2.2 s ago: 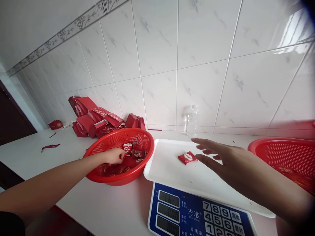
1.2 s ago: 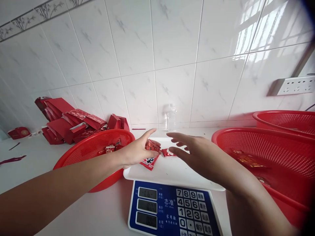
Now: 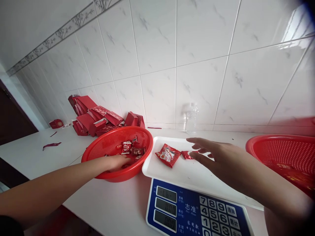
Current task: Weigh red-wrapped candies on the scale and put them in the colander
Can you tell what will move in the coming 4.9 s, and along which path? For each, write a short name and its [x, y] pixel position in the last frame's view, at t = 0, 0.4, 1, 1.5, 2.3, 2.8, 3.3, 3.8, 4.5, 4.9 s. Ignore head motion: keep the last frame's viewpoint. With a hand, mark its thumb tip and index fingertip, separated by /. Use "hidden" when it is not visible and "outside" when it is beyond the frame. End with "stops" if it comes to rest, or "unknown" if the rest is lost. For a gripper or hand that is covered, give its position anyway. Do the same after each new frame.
red packet with gold lettering: hidden [125, 159] [152, 154] [181, 165] stops
red candy with yellow label: hidden hidden [162, 141] [197, 151] [202, 163] [195, 165] stops
small dark red candy: hidden hidden hidden hidden hidden hidden hidden [116, 161] [129, 144] [171, 144]
left hand: [134, 158]/[133, 166] [128, 161]/[124, 162] [167, 149]/[168, 149] [183, 151]/[183, 149] [189, 178]/[183, 156] [186, 162]/[177, 139] [115, 161]/[115, 154] [114, 167]/[116, 162] [132, 147]/[131, 144] [174, 146]/[173, 140]
right hand: [192, 150]/[187, 141] [192, 151]/[187, 140] [179, 150]/[175, 143] [200, 147]/[200, 158] [204, 160]/[197, 158] [202, 157]/[190, 157] [197, 151]/[190, 147] [194, 153]/[189, 147] [195, 152]/[190, 146] [197, 151]/[191, 145]

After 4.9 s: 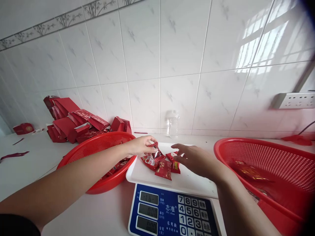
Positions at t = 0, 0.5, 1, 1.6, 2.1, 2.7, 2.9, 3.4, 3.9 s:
small dark red candy: [155, 148] [160, 152] [165, 156] stops
shiny red wrapped candy: hidden hidden hidden [96, 180] [98, 178] [109, 153] [133, 149] [185, 130] [185, 130]
left hand: [157, 150]/[157, 145] [185, 167]/[181, 159] [115, 165]/[115, 158] [89, 186]/[89, 185] [97, 184]/[91, 182] [112, 155]/[105, 158] [131, 152]/[124, 155] [168, 142]/[164, 145] [171, 148]/[168, 150]
right hand: [176, 154]/[171, 149] [177, 153]/[172, 147] [183, 150]/[178, 142] [180, 152]/[176, 146] [179, 152]/[175, 147] [178, 152]/[174, 147] [169, 155]/[165, 150] [184, 132]/[190, 140] [185, 132]/[194, 141]

